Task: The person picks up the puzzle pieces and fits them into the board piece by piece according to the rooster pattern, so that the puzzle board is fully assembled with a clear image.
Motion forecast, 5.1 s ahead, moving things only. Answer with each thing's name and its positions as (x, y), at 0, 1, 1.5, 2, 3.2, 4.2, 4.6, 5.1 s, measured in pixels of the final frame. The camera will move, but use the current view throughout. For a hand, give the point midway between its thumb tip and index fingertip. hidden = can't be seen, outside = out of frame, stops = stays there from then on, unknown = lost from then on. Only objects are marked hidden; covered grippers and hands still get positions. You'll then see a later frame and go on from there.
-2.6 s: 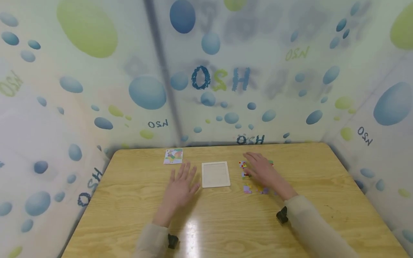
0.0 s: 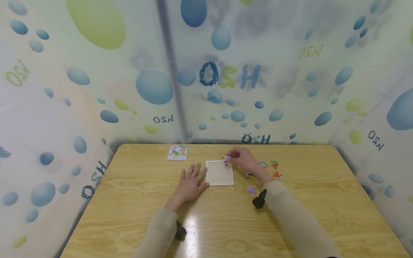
puzzle piece with rooster head: (226, 160) (213, 164) stops
right hand: (223, 158) (209, 164) (208, 165) (208, 165) (239, 157) (260, 161) stops

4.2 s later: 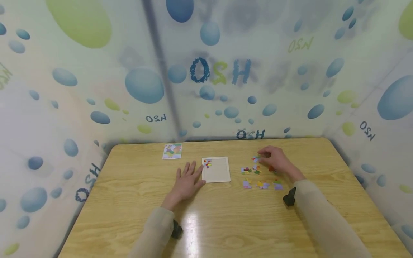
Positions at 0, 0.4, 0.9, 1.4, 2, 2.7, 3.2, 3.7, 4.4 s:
light blue and green puzzle piece: (256, 159) (257, 159) (256, 158) (246, 154) (223, 159) (214, 162) stops
right hand: (255, 156) (255, 158) (254, 158) (243, 154) (222, 158) (213, 161) stops

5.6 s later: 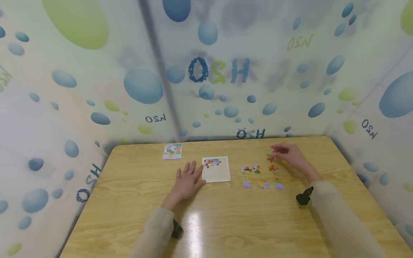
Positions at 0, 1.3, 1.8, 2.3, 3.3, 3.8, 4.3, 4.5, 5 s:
green and orange corner puzzle piece: (270, 158) (270, 157) (269, 156) (257, 154) (225, 159) (223, 161) stops
right hand: (269, 151) (267, 158) (264, 157) (255, 153) (222, 159) (219, 160) stops

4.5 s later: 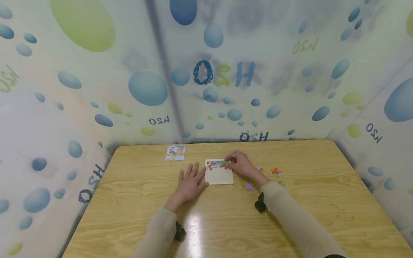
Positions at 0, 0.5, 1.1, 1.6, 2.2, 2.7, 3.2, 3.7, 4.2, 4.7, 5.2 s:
puzzle piece with purple rooster chest: (250, 172) (250, 172) (250, 172) (250, 172) (250, 173) (249, 173) (235, 170) (216, 169) (212, 171) stops
right hand: (222, 163) (222, 164) (229, 158) (245, 167) (247, 173) (247, 174) (234, 171) (215, 171) (210, 172) stops

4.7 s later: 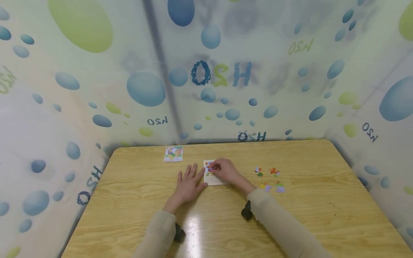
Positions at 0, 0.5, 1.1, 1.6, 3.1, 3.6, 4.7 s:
puzzle piece with green rooster wing: (259, 171) (259, 171) (259, 171) (259, 171) (259, 171) (261, 171) (227, 170)
right hand: (208, 171) (208, 171) (207, 171) (214, 165) (255, 170) (257, 171) (223, 168)

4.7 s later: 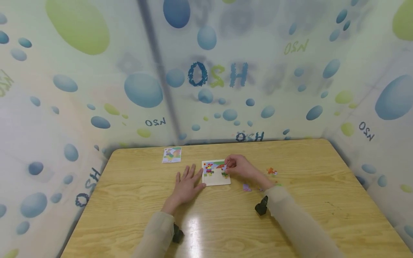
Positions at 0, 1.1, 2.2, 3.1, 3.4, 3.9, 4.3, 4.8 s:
puzzle piece with green rooster wing: (225, 170) (215, 171) stops
right hand: (221, 169) (211, 169) (211, 168) (261, 161) (269, 166) (269, 170) stops

